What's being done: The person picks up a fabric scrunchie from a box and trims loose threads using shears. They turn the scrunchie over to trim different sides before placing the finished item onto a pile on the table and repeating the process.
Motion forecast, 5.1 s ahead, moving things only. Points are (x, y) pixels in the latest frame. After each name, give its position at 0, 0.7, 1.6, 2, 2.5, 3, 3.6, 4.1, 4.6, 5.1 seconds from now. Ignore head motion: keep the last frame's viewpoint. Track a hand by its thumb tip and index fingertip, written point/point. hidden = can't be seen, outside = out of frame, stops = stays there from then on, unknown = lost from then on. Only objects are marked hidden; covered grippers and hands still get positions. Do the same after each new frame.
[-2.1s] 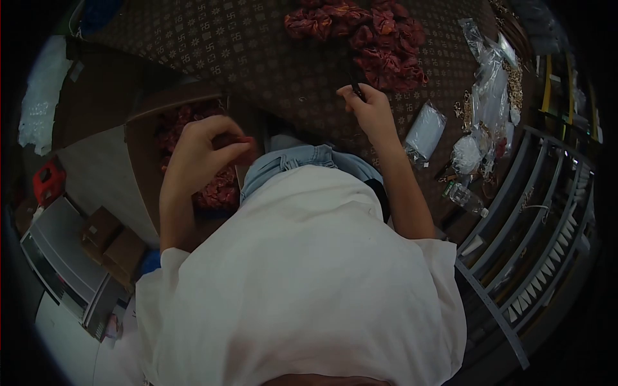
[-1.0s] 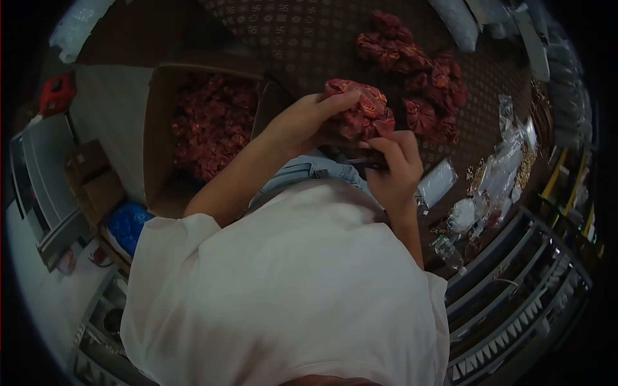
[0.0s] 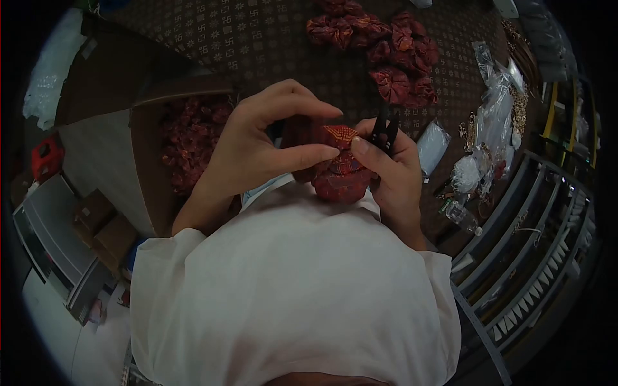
black thread snips: (383, 133) (385, 157) (387, 151) (355, 166) (344, 167) (342, 168) (380, 139) (374, 95) (391, 91) (385, 151)
red patterned scrunchie: (336, 162) (330, 176) (317, 177) (306, 176) (306, 181) (308, 182) (320, 162) (274, 131) hidden hidden
red patterned scrunchie: (390, 84) (390, 84) (390, 84) (390, 84) (390, 84) (390, 84) (390, 84) (390, 84) (392, 79) (344, 113)
left hand: (326, 147)/(335, 108) (328, 167)/(331, 158) (315, 176)/(322, 163) (321, 170)/(324, 155) (320, 179)/(325, 162) (318, 180)/(327, 163) (304, 123)/(307, 126) (272, 139)/(275, 125) (260, 128)/(252, 102) (337, 115)/(335, 89)
right hand: (361, 143)/(355, 133) (358, 163)/(356, 148) (362, 159)/(366, 158) (350, 181)/(360, 137) (345, 180)/(345, 149) (348, 179)/(345, 150) (349, 154)/(347, 125) (361, 93)/(358, 88) (388, 92)/(393, 81) (382, 119)/(373, 103)

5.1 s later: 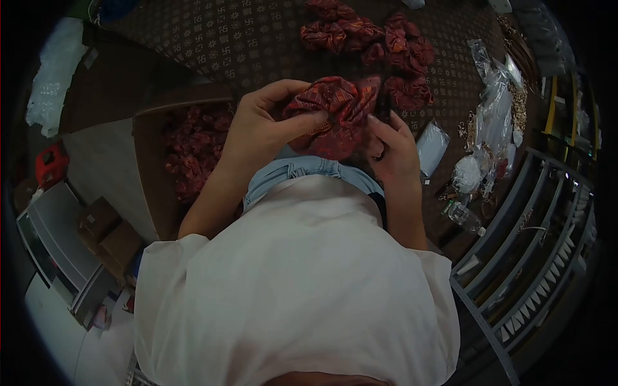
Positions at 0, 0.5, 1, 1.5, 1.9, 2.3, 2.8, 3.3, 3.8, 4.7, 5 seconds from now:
black thread snips: (378, 152) (378, 134) (381, 131) (391, 123) (374, 133) (380, 141) (381, 147) (390, 147) (393, 172) (354, 166) (396, 163)
red patterned scrunchie: (333, 116) (321, 144) (308, 139) (309, 144) (306, 160) (307, 166) (308, 168) (318, 170) (323, 151) (336, 128) (325, 155)
left hand: (324, 118)/(322, 93) (317, 139)/(324, 106) (311, 139)/(314, 97) (303, 138)/(305, 128) (305, 142)/(313, 134) (298, 138)/(313, 138) (295, 144)/(309, 142) (311, 158)/(318, 151) (305, 158)/(311, 147) (327, 147)/(334, 128) (318, 146)/(328, 132)
right hand: (373, 120)/(364, 104) (351, 127)/(359, 102) (351, 128)/(357, 114) (368, 124)/(365, 120) (348, 142)/(345, 130) (353, 155)/(349, 143) (355, 164)/(349, 152) (362, 163)/(359, 150) (367, 166)/(364, 149) (324, 165)/(326, 133) (360, 143)/(367, 115)

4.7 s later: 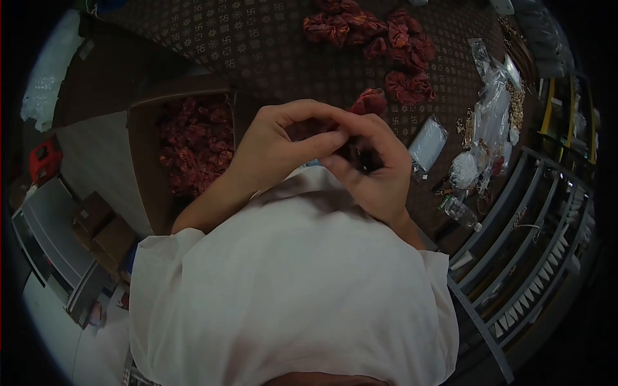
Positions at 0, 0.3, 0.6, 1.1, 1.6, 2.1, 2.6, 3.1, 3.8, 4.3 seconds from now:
black thread snips: (365, 157) (408, 156) (398, 142) (369, 151) (350, 147) (345, 147) (377, 145) (385, 142) (356, 148) (356, 149)
red patterned scrunchie: (350, 118) (339, 145) (322, 159) (314, 159) (311, 162) (309, 163) (315, 159) (331, 160) (325, 165) (321, 164)
left hand: (339, 137)/(344, 118) (329, 136)/(340, 122) (325, 152)/(334, 134) (327, 145)/(330, 135) (328, 156)/(330, 147) (324, 157)/(328, 149) (322, 141)/(324, 137) (335, 160)/(343, 129) (330, 162)/(338, 146) (329, 165)/(337, 149)
right hand: (333, 155)/(337, 123) (372, 134)/(381, 107) (364, 143)/(364, 141) (356, 165)/(373, 120) (349, 160)/(353, 126) (348, 161)/(349, 129) (356, 149)/(356, 119) (357, 154)/(363, 134) (355, 166)/(359, 129) (355, 167)/(359, 131)

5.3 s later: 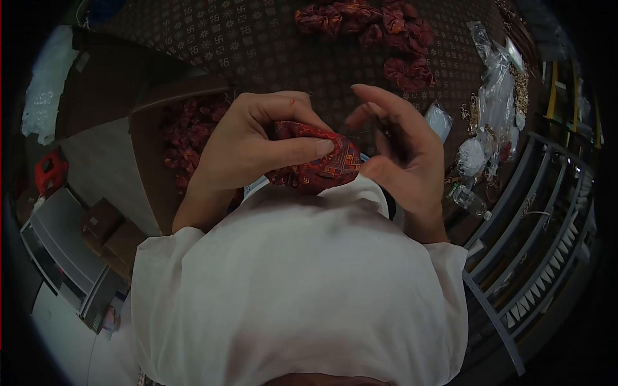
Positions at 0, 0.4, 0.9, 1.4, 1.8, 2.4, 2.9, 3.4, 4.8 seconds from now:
black thread snips: (391, 140) (375, 128) (373, 111) (411, 83) (417, 87) (378, 78) (404, 97) (384, 116) (378, 112)
red patterned scrunchie: (314, 159) (314, 152) (320, 141) (198, 127) hidden hidden hidden hidden hidden
red patterned scrunchie: (408, 73) (408, 73) (408, 73) (408, 71) (407, 70) (317, 114) (321, 110) (302, 126) (311, 122)
left hand: (326, 153)/(328, 142) (264, 68)/(264, 53) (319, 145)/(321, 129) (203, 137)/(197, 117) (313, 144)/(312, 118) (307, 129)/(307, 85) (303, 130)/(300, 94) (311, 118)/(306, 87) (308, 123)/(309, 110)
right hand: (358, 155)/(364, 94) (342, 151)/(352, 93) (343, 117)/(349, 90) (397, 77)/(406, 74) (406, 82)/(413, 79) (366, 94)/(354, 84) (374, 105)/(372, 90) (343, 123)/(351, 94) (349, 120)/(356, 112)

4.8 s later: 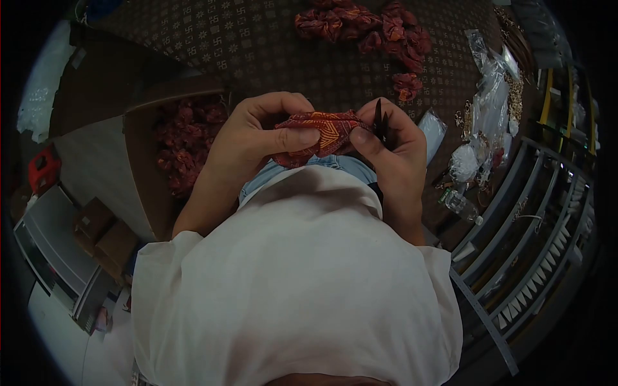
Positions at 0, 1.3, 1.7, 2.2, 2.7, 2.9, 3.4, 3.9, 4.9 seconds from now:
black thread snips: (380, 125) (386, 137) (393, 140) (405, 136) (399, 167) (397, 173) (393, 158) (381, 138) (383, 141)
red patterned scrunchie: (317, 136) (315, 158) (320, 164) (322, 165) (323, 123) (320, 122) (317, 110) (326, 167) (310, 155)
left hand: (313, 135)/(313, 122) (329, 146)/(322, 134) (327, 146)/(333, 136) (317, 153)/(318, 144) (300, 153)/(293, 152) (299, 157)/(290, 158) (313, 127)/(306, 98) (322, 152)/(323, 138) (310, 119)/(325, 121)
right hand: (352, 132)/(358, 125) (353, 157)/(364, 126) (357, 161)/(366, 130) (367, 155)/(381, 128) (361, 148)/(373, 135) (360, 148)/(375, 138) (351, 146)/(370, 128) (358, 156)/(365, 121) (355, 145)/(353, 122)

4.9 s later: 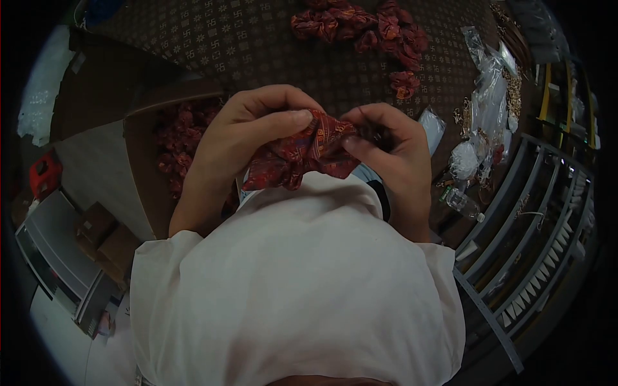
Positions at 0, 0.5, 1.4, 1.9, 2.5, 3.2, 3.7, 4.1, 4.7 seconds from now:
black thread snips: (379, 136) (376, 139) (392, 121) (396, 128) (330, 151) (331, 156) (337, 157) (328, 166) (328, 168)
red patterned scrunchie: (304, 150) (322, 164) (325, 167) (309, 161) (295, 175) (294, 178) (297, 181) (294, 188) (292, 191)
left hand: (304, 115)/(319, 116) (323, 159)/(329, 134) (304, 163)/(317, 141) (304, 152)/(314, 135) (302, 160)/(310, 145) (302, 164)/(310, 147) (304, 172)/(311, 151) (302, 180)/(309, 161) (301, 185)/(310, 165)
right hand: (350, 141)/(348, 118) (354, 157)/(350, 139) (372, 144)/(363, 128) (364, 130)/(374, 101) (336, 166)/(329, 130) (336, 169)/(328, 134) (344, 174)/(333, 138) (344, 178)/(327, 145) (342, 182)/(329, 147)

